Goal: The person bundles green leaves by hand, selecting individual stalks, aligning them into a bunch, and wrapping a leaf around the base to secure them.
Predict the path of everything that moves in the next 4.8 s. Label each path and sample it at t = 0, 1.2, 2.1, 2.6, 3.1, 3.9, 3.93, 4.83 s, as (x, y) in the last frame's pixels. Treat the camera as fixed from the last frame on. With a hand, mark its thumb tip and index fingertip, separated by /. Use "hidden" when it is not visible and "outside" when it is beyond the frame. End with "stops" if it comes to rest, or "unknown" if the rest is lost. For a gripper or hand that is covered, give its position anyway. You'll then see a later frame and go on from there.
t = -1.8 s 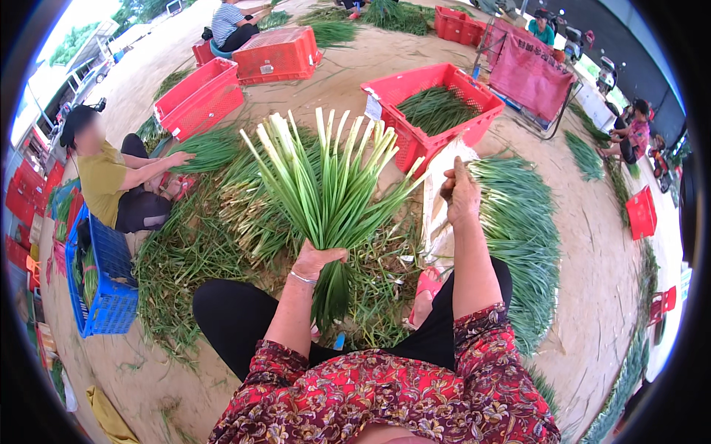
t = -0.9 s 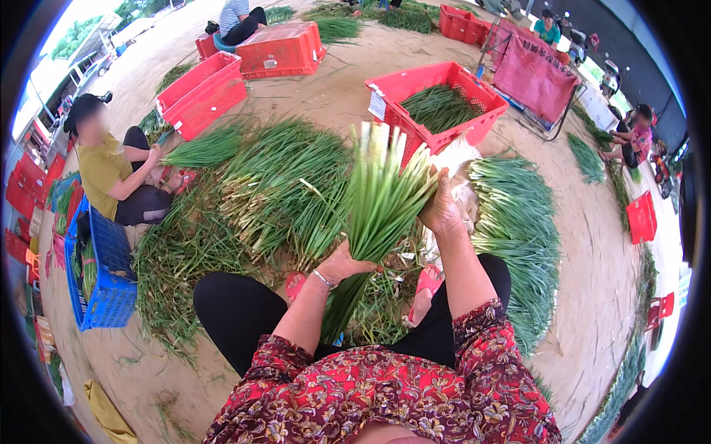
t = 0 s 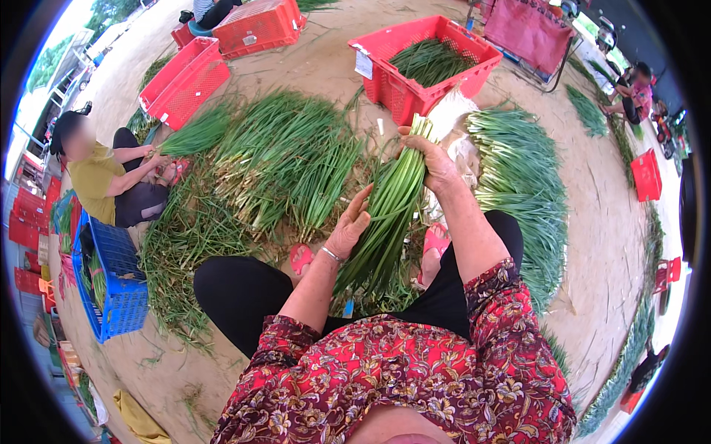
bunch of long green leafy stalks: (391, 205) (456, 140) (451, 134) (441, 133) (459, 129) (458, 128) (457, 128) (451, 131)
left hand: (366, 213)/(367, 183) (361, 213)/(379, 211) (356, 262)/(352, 253) (466, 201)/(484, 188) (352, 266)/(353, 256) (473, 288)/(486, 272) (484, 296)/(502, 277) (317, 169)/(322, 157)
right hand: (406, 138)/(402, 129) (540, 120)/(533, 120) (548, 124)/(540, 124) (529, 118)/(522, 119) (551, 131)/(541, 124) (548, 128)/(537, 120) stops

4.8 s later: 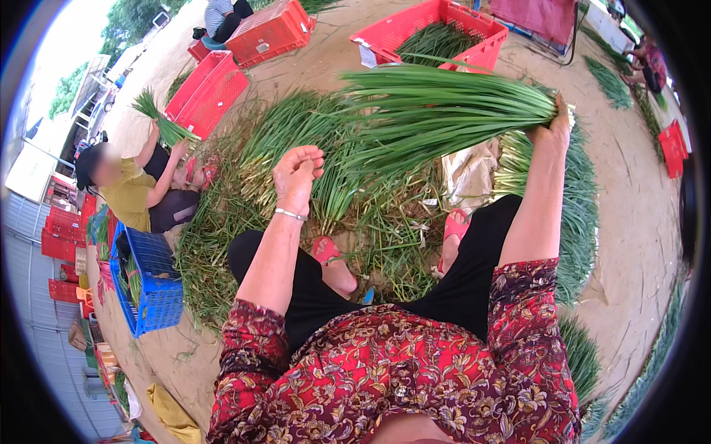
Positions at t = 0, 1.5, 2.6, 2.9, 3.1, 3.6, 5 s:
bunch of long green leafy stalks: (455, 111) (455, 129) (456, 128) (447, 136) (451, 134) (447, 135) (454, 115)
left hand: (316, 160)/(320, 149) (355, 186)/(354, 184) (315, 184)/(318, 182) (338, 171)/(347, 158) (345, 175)/(355, 158) (347, 167)/(348, 167) (345, 194)/(350, 182)
right hand: (556, 94)/(543, 89) (551, 88)/(540, 90) (548, 88)/(541, 91) (539, 85)/(531, 88) (542, 85)/(535, 89) (534, 83)/(527, 87) (552, 93)/(540, 89)

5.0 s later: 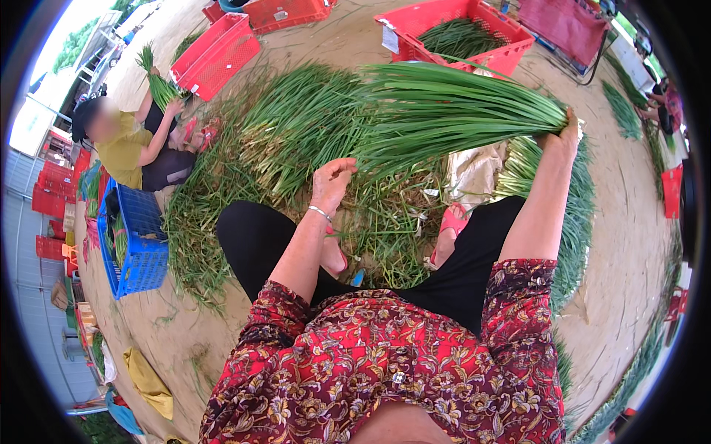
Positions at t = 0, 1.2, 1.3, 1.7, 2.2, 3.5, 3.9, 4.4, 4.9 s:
bunch of long green leafy stalks: (467, 109) (461, 110) (460, 110) (459, 110) (458, 113) (469, 113) (390, 183) (314, 130) (376, 148)
left hand: (347, 172)/(353, 160) (359, 178)/(362, 167) (362, 181)/(365, 169) (358, 186)/(363, 169) (359, 178)/(358, 171) (408, 236)/(418, 220) (362, 208)/(390, 205) (333, 209)/(351, 192) (366, 236)/(374, 220)
right hand: (567, 106)/(555, 99) (564, 104)/(551, 97) (565, 104)/(551, 97) (567, 102)/(553, 96) (567, 99)/(552, 96) (417, 152)/(431, 131) (357, 276)/(338, 262) (354, 268)/(328, 232) (460, 107)/(452, 101)

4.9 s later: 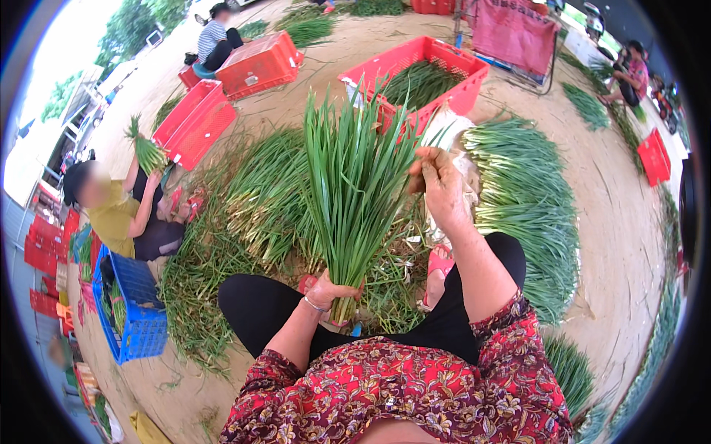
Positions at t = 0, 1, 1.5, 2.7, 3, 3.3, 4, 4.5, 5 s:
bunch of long green leafy stalks: (352, 211) (369, 218) (367, 215) (373, 218) (374, 217) (379, 218) (378, 219) (380, 219) (386, 222)
left hand: (355, 293)/(360, 277) (352, 304)/(359, 299) (355, 301)/(364, 287) (350, 303)/(361, 287) (351, 304)/(361, 287) (354, 306)/(363, 289) (357, 305)/(365, 289) (358, 306)/(366, 289) (357, 311)/(366, 293)
right hand: (422, 162)/(415, 157) (412, 168)/(417, 170) (414, 170)/(415, 171) (470, 123)/(466, 129) (438, 130)/(436, 123) (424, 145)/(424, 146) (411, 152)/(411, 146) (422, 147)/(420, 145) (430, 137)/(430, 132)

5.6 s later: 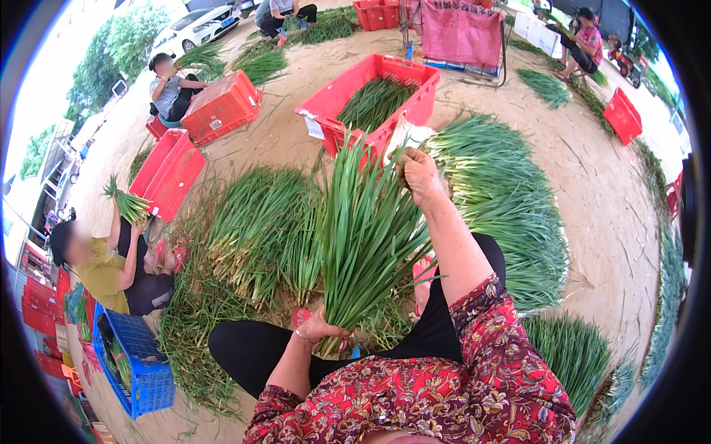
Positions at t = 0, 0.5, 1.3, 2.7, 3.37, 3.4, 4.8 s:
bunch of long green leafy stalks: (360, 246) (364, 245) (366, 249) (375, 255) (365, 252) (363, 250) (269, 264)
left hand: (348, 334)/(354, 314) (344, 337)/(351, 318) (344, 338)/(350, 318) (350, 332)/(352, 313) (345, 318)/(342, 288) (341, 315)/(336, 284) (218, 328)/(213, 305)
right hand: (396, 153)/(393, 156) (438, 123)/(438, 121) (419, 138)/(412, 137) (382, 157)/(383, 166) (388, 168)/(393, 172) (389, 167)/(395, 172) (357, 231)/(358, 234)

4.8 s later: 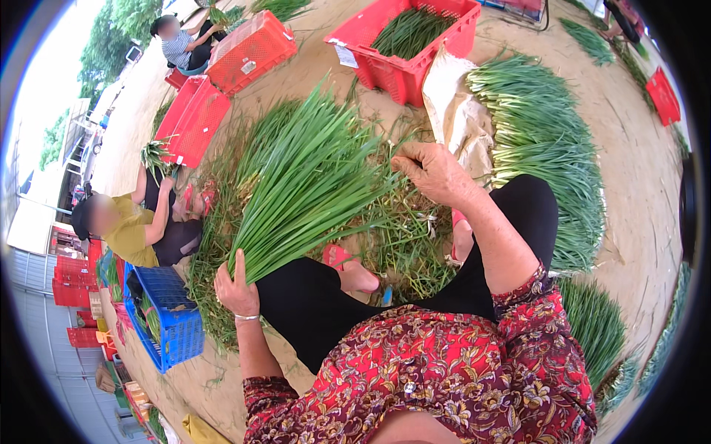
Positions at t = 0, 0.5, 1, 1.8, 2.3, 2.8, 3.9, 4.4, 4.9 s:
bunch of long green leafy stalks: (298, 200) (312, 195) (312, 194) (311, 194) (310, 199) (312, 203) (320, 212) stops
left hand: (243, 273)/(237, 248) (246, 266)/(241, 247) (249, 262)/(243, 245) (247, 263)/(244, 243) (242, 270)/(247, 246) (244, 269)/(250, 244) (249, 264)/(260, 244) stops
right hand: (398, 160)/(399, 164) (371, 136)/(368, 126) (380, 133)/(382, 116) (381, 139)/(378, 133) (408, 103)/(405, 101) (374, 132)/(374, 127) (372, 122)/(362, 110) stops

